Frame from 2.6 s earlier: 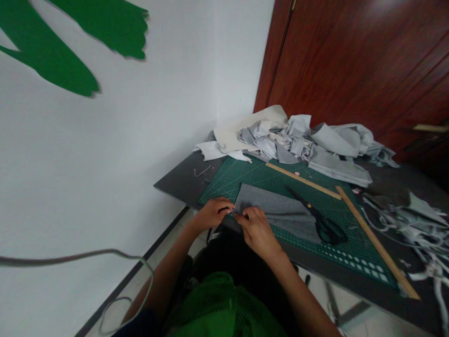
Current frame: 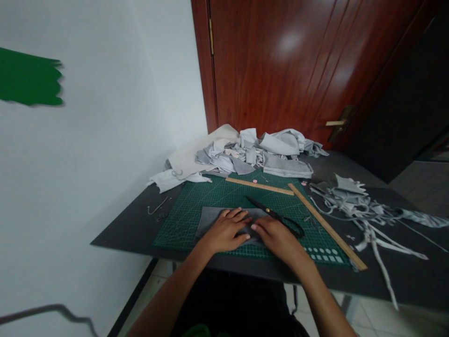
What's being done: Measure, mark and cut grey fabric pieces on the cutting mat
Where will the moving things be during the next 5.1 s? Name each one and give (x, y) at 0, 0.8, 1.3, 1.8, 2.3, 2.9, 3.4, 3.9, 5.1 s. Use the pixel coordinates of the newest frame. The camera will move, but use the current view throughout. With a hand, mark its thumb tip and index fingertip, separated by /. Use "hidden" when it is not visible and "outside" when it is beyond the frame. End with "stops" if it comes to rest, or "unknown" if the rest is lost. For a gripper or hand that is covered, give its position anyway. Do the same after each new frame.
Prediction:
dark grey fabric piece: (235, 227) (241, 202) (243, 201) (242, 206) (207, 199) (262, 150) (283, 162) stops
black scissors: (279, 218) (287, 205) (278, 206) stops
left hand: (248, 238)/(254, 222) (251, 210)/(250, 190) (248, 198)/(240, 192) (236, 197)/(231, 194) (215, 169)/(214, 170) (226, 177)/(226, 174) (246, 202)/(239, 202) stops
right hand: (256, 227)/(254, 229) (288, 212)/(291, 208) (244, 229)/(239, 219) unknown

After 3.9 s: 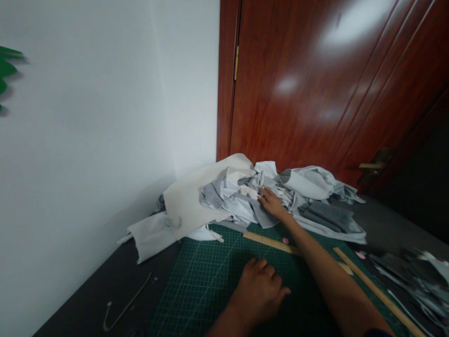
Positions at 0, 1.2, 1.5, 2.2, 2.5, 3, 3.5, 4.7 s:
light grey hemmed fabric piece: hidden hidden hidden (268, 197) (288, 184) (302, 214) outside (268, 325)
left hand: (290, 294)/(276, 286) (290, 297)/(276, 286) (291, 295)/(276, 287) (291, 296)/(277, 286) (292, 296)/(278, 285) (289, 289)/(275, 266) unknown
right hand: (260, 196)/(259, 188) (272, 182)/(272, 179) (283, 173)/(286, 172) (263, 191)/(258, 186) (294, 165)/(294, 161) (316, 188)/(313, 188) (272, 289)/(272, 288) (287, 282)/(285, 262)

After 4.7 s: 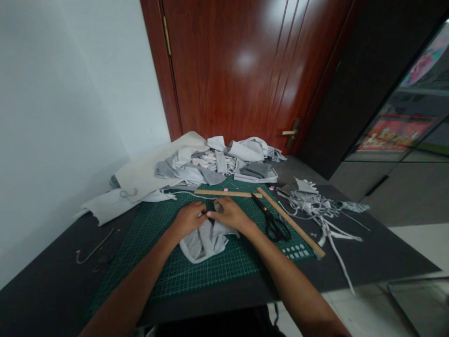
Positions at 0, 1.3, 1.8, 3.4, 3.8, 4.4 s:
light grey hemmed fabric piece: (203, 239) (207, 218) (193, 227) (213, 226) (213, 225) (208, 229)
wide wooden ruler: (289, 220) (289, 220) (289, 220) hidden (292, 226) (239, 240)
narrow light grey fabric scrap: (232, 231) (233, 235) (238, 223) (232, 182) stops
left hand: (209, 215)/(205, 216) (206, 204)/(205, 202) (183, 206)/(180, 197) (227, 249)/(231, 224) (229, 254)/(233, 224) (231, 240)/(232, 219)
right hand: (216, 213)/(216, 203) (214, 199)/(214, 198) (214, 215)/(216, 215) unknown

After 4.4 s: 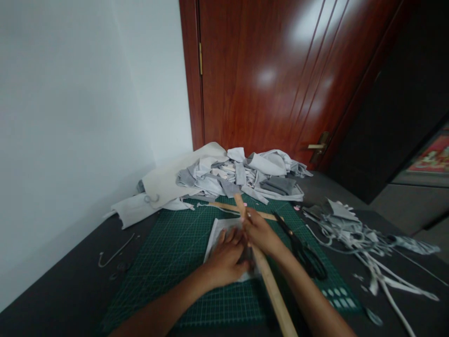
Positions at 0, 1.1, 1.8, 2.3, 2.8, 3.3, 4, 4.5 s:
light grey hemmed fabric piece: (228, 247) (224, 251) (220, 266) (222, 268) (222, 268) (224, 265) (220, 256) (215, 257)
wide wooden ruler: (263, 267) (235, 274) (221, 297) (227, 282) (229, 276) (230, 283) (229, 292) (229, 285)
thin grey fabric cord: (214, 206) (214, 206) (214, 206) (214, 206) (146, 234) (141, 241) stops
left hand: (252, 264)/(253, 239) (221, 257)/(222, 234) (212, 283)/(207, 254) (176, 249)/(174, 238) (144, 239)/(142, 241) (219, 292)/(223, 275) (221, 291)/(221, 292) (231, 293)/(231, 277)

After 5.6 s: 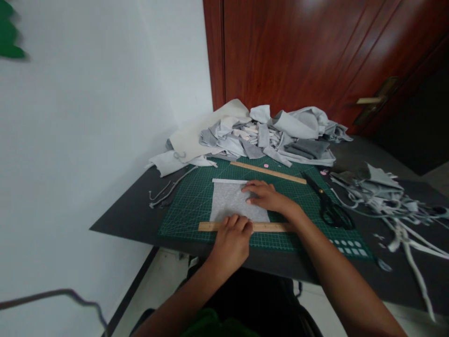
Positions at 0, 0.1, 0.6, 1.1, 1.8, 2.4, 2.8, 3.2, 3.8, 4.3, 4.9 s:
light grey hemmed fabric piece: (237, 203) (237, 203) (238, 200) (238, 198) (240, 197) (238, 201) (238, 199) (234, 201) (229, 200) stops
wide wooden ruler: (247, 227) (250, 227) (251, 224) (252, 220) (253, 214) (262, 198) (265, 190) (267, 199) (262, 211) (261, 213) (262, 207)
left hand: (248, 233)/(254, 227) (252, 236)/(258, 226) (251, 230)/(250, 211) (256, 238)/(256, 228) (260, 241)/(248, 233) (265, 245)/(250, 228) (262, 245)/(250, 225) (240, 220)/(233, 210) (243, 224)/(235, 226) (242, 229)/(248, 215) (238, 228)/(245, 224)
right hand: (248, 201)/(241, 192) (249, 201)/(242, 192) (247, 204)/(247, 202) (249, 220)/(245, 215) (249, 214)/(243, 212) (250, 195)/(247, 194) (253, 187)/(248, 183) (251, 190)/(251, 189) (248, 197)/(243, 189) (244, 205)/(236, 193) (249, 193)/(244, 189)

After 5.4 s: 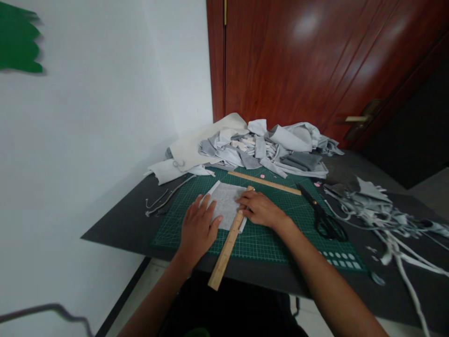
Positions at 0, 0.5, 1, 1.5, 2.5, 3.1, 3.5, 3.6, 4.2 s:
light grey hemmed fabric piece: (227, 206) (232, 198) (236, 200) (240, 204) (241, 202) (240, 201) stops
wide wooden ruler: (232, 234) (226, 224) (229, 222) (228, 224) (223, 221) (223, 216) (222, 214) (227, 210) (233, 209)
left hand: (218, 217)/(217, 207) (211, 217)/(212, 212) (256, 259)/(248, 222) (236, 232)/(235, 226) (221, 231)/(229, 234) (218, 227)/(224, 230) (218, 226)/(222, 229) (218, 226)/(221, 229) (224, 222)/(220, 222)
right hand: (241, 210)/(236, 203) (242, 205)/(250, 202) (244, 212)/(249, 210) (255, 213)/(255, 215) (242, 232)/(243, 226) (242, 234)/(242, 226) (248, 222)/(247, 220) (253, 216)/(252, 215) (252, 212)/(248, 211)

